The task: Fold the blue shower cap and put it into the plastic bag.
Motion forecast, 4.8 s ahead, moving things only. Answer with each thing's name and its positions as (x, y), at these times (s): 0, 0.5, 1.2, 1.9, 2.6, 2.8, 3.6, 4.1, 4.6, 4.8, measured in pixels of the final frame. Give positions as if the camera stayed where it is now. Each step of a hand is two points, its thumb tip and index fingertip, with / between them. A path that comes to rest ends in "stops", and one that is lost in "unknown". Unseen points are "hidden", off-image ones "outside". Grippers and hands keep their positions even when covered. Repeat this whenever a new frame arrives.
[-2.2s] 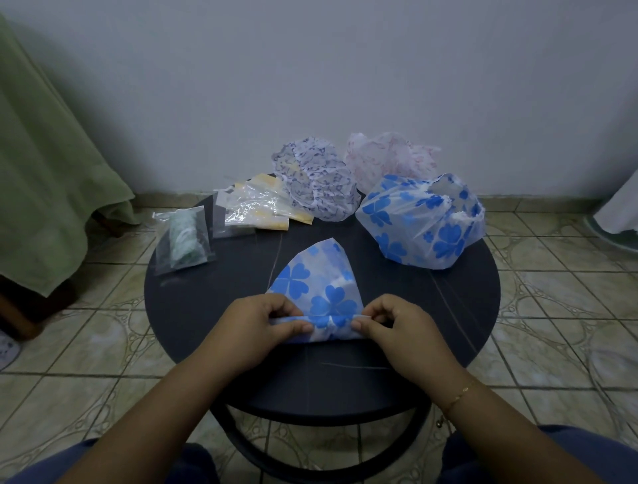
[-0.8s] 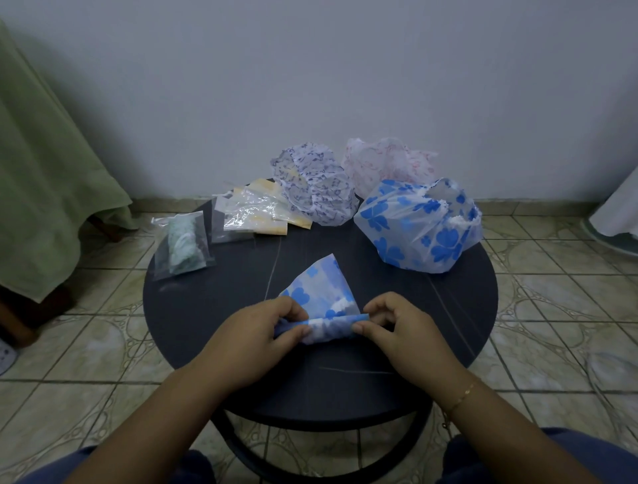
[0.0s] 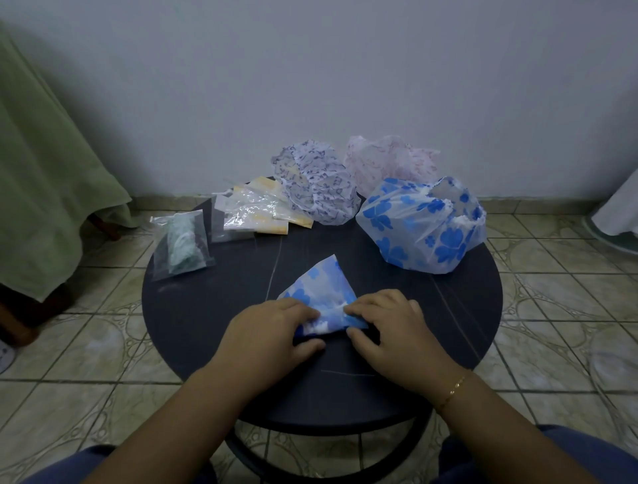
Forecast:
blue clover shower cap: (321, 299) (324, 303) (326, 304) (329, 298) (307, 295) (305, 296) (313, 299) (306, 296) stops
left hand: (329, 334)/(326, 305) (314, 315)/(314, 309) (309, 313)/(317, 301) (323, 299)/(314, 278) (317, 317)/(317, 270) (319, 320)/(318, 271) (304, 331)/(309, 280) (306, 324)/(308, 273) (281, 326)/(278, 270) (289, 329)/(284, 279)
right hand: (346, 323)/(338, 303) (348, 312)/(348, 308) (343, 302)/(342, 294) (339, 300)/(344, 291) (327, 308)/(320, 267) (326, 310)/(319, 271) (330, 307)/(322, 274) (320, 313)/(309, 270) (330, 311)/(327, 273) (328, 309)/(325, 272)

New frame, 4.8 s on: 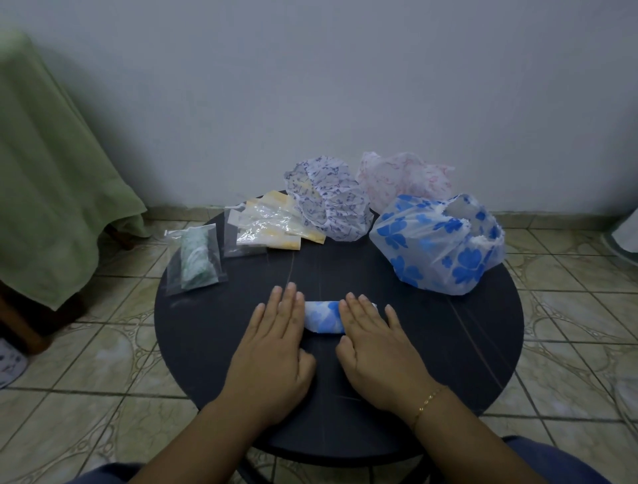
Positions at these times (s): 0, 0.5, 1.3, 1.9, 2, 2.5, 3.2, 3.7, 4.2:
blue clover shower cap: (321, 316) (320, 309) (332, 318) (315, 286) (313, 284) (297, 265) (291, 265) (302, 273) (320, 295)
clear plastic bag: (241, 239) (241, 239) (241, 239) (241, 239) (241, 239) (241, 239) (241, 239) (244, 243) (264, 285)
left hand: (302, 350)/(297, 297) (324, 342)/(325, 289) (329, 321)/(303, 306) (323, 294)/(324, 293) (321, 293)/(320, 291) (288, 256)/(288, 266) (222, 248)/(230, 219) (233, 266)/(242, 257) (258, 333)/(268, 325)
right hand: (342, 330)/(339, 291) (323, 319)/(323, 284) (337, 321)/(346, 313) (326, 308)/(323, 282) (324, 307)/(320, 281) (303, 288)/(304, 264) (297, 282)/(302, 258) (308, 286)/(309, 266) (329, 298)/(334, 279)

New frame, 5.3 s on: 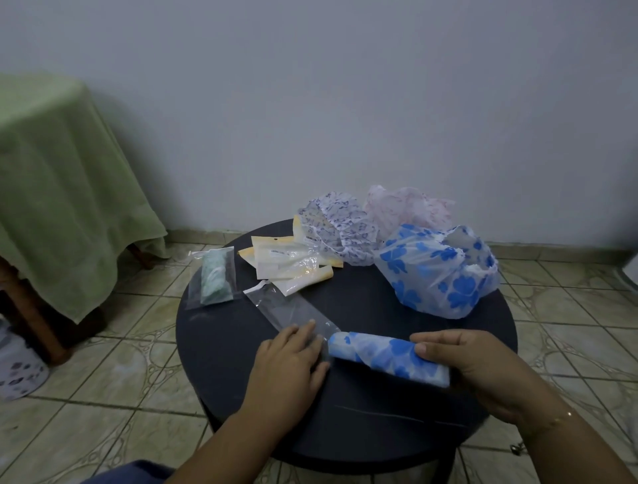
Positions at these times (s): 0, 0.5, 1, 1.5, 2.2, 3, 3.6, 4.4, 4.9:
blue clover shower cap: (387, 357) (389, 354) (359, 357) (341, 347) (323, 325) (288, 311) (224, 248) (235, 265) (235, 265)
clear plastic bag: (291, 314) (290, 315) (299, 320) (309, 324) (325, 331) (292, 314) (226, 259) (237, 273) (237, 273)
left hand: (325, 370)/(320, 367) (324, 370)/(308, 372) (337, 373)/(325, 348) (346, 381)/(337, 352) (366, 399)/(359, 364) (265, 297)/(268, 321) (221, 267)/(209, 251) (325, 295)/(320, 272) (389, 327)/(384, 317)
right hand: (413, 354)/(408, 344) (414, 349)/(411, 343) (374, 358)/(376, 347) (365, 389)/(355, 354) (350, 349)/(349, 321) (317, 320)/(308, 316) (238, 277)/(236, 266) (341, 292)/(338, 267) (448, 312)/(441, 271)

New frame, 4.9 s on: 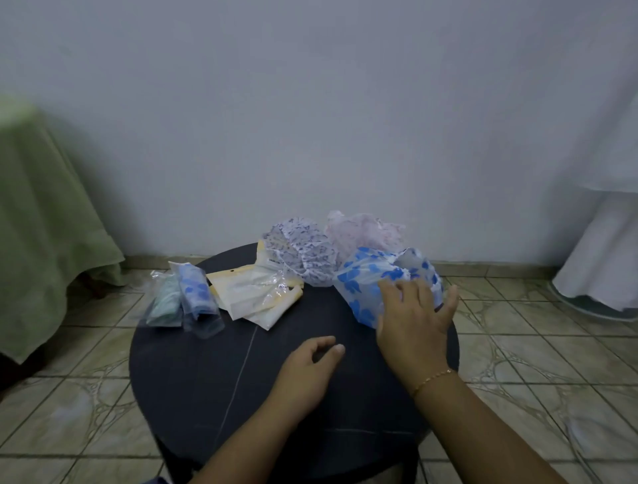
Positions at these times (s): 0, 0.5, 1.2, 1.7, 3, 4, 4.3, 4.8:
blue clover shower cap: (387, 284) (386, 290) (350, 360) (338, 381) (334, 369) (342, 416) (345, 403) (324, 393)
left hand: (343, 344)/(340, 334) (326, 339)/(332, 341) (294, 321)/(292, 317) (273, 317)/(275, 312) (243, 368)/(251, 344) (306, 348)/(298, 361) (273, 320)/(273, 340) (242, 345)/(251, 322)
right hand: (397, 327)/(389, 289) (373, 310)/(373, 281) (324, 304)/(322, 287) (367, 327)/(382, 306) (417, 321)/(409, 335) (402, 321)/(398, 338) (414, 322)/(410, 339) (416, 320)/(411, 350)

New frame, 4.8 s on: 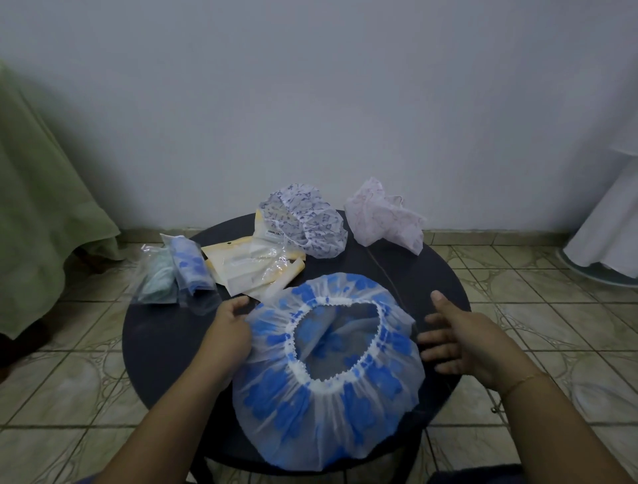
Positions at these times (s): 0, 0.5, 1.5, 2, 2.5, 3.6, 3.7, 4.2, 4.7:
blue clover shower cap: (329, 367) (347, 373) (330, 397) (327, 378) (337, 376) (331, 382) (326, 384) (329, 388) (329, 378)
left hand: (241, 322)/(249, 298) (266, 289)/(265, 319) (291, 305)/(280, 324) (258, 294)/(260, 316) (263, 345)/(271, 297) (252, 296)/(251, 320) (241, 302)/(246, 319) (289, 338)/(298, 325) (297, 430)/(290, 318)
right hand: (429, 294)/(422, 324) (410, 318)/(406, 301) (392, 314)/(389, 317) (410, 294)/(399, 314) (407, 320)/(403, 322) (418, 303)/(414, 307) (421, 301)/(419, 313) (391, 320)/(398, 321) (369, 354)/(386, 312)

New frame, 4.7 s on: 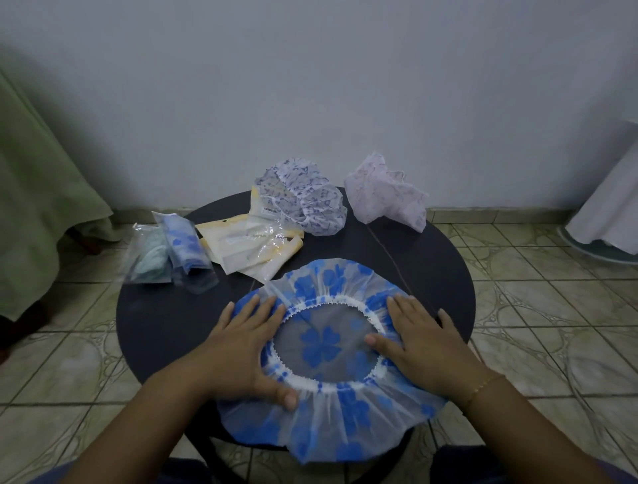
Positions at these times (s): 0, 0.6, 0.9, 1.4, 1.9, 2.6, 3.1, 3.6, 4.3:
blue clover shower cap: (329, 356) (334, 350) (357, 351) (353, 353) (354, 346) (348, 348) (348, 344) (352, 338) (343, 342)
left hand: (297, 408)/(288, 297) (316, 377)/(287, 298) (327, 331)/(309, 321) (326, 326)/(327, 303) (319, 337)/(306, 290) (329, 328)/(304, 359) (328, 350)/(315, 296) (343, 340)/(328, 307) (373, 432)/(363, 332)
right hand: (370, 331)/(387, 290) (386, 319)/(392, 297) (397, 316)/(409, 327) (385, 309)/(387, 277) (382, 312)/(401, 282) (391, 303)/(391, 290) (375, 343)/(394, 292) (436, 304)/(448, 297) (426, 306)/(435, 315)

